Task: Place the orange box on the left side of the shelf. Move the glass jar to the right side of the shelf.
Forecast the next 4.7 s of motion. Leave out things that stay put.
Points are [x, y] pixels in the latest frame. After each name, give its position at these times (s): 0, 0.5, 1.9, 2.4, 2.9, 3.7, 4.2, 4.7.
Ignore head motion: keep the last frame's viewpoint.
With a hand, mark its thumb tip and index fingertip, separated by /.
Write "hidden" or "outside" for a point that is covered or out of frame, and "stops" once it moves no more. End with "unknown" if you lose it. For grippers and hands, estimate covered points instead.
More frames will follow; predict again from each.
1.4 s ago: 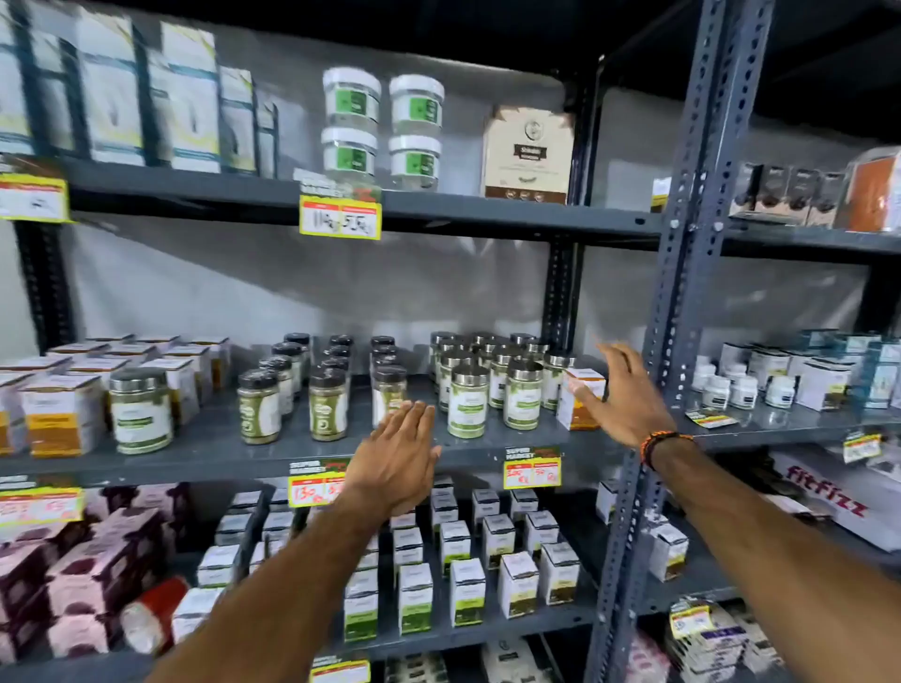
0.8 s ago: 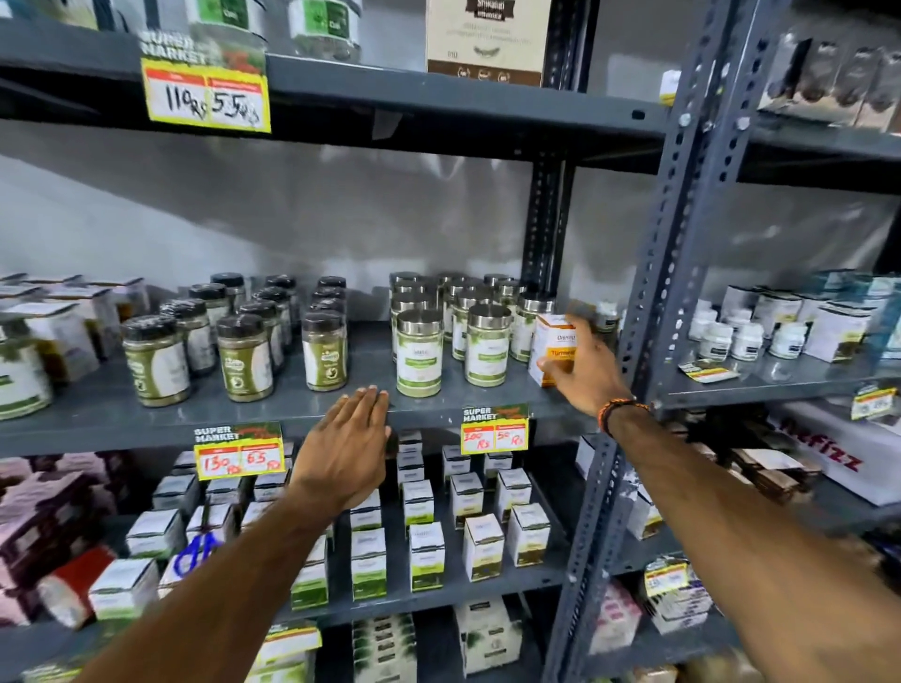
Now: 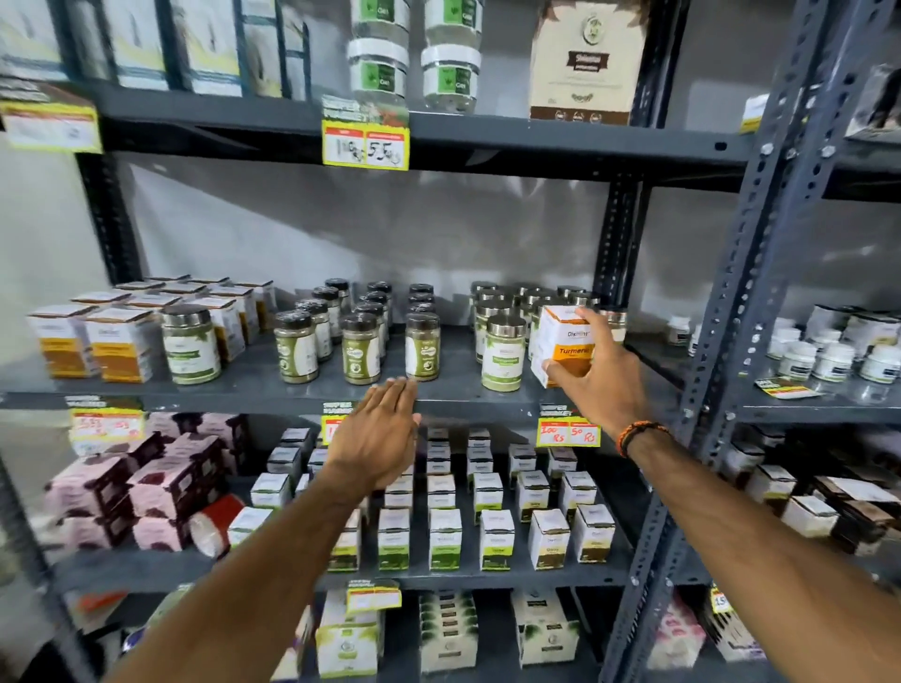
orange and white turmeric box: [563, 346] [332, 338] [230, 357] stops
glass jar with silver lid and green-white label: [190, 344] [190, 344] [190, 344] [180, 346] [143, 314] [604, 379] [643, 363] [632, 359]
left hand: [414, 414]/[409, 378] [93, 397]/[99, 364] [19, 399]/[30, 369] [18, 401]/[29, 370] outside/[3, 377] [446, 427]/[439, 400] [482, 417]/[468, 386] [479, 416]/[466, 387]
right hand: [548, 364]/[582, 309] [304, 356]/[338, 298] [123, 320]/[152, 271] [140, 330]/[185, 308] [104, 294]/[158, 270] [590, 359]/[613, 329] [632, 347]/[653, 328] [614, 389]/[644, 366]

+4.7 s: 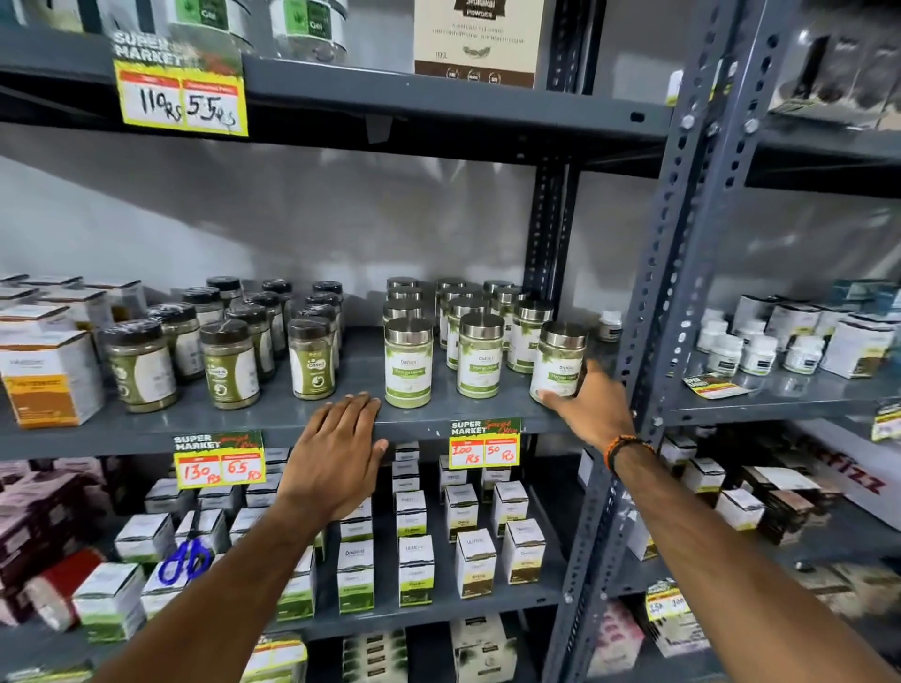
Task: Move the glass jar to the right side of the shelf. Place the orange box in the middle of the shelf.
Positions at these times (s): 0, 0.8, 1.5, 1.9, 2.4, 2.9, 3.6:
orange and white turmeric box: [49, 377] [49, 377] [49, 377] [49, 377] [49, 377] [50, 375] [17, 371]
glass jar with silver lid and green-white label: [558, 363] [545, 355] [548, 356] [521, 364] hidden hidden hidden
left hand: [380, 439]/[369, 403] [380, 439]/[369, 402] [388, 437]/[374, 398] [161, 492]/[159, 441] outside outside outside
right hand: [539, 398]/[571, 370] [526, 394]/[551, 374] [532, 394]/[560, 377] [389, 380]/[420, 340] outside/[10, 312] outside/[38, 331] outside/[34, 328]

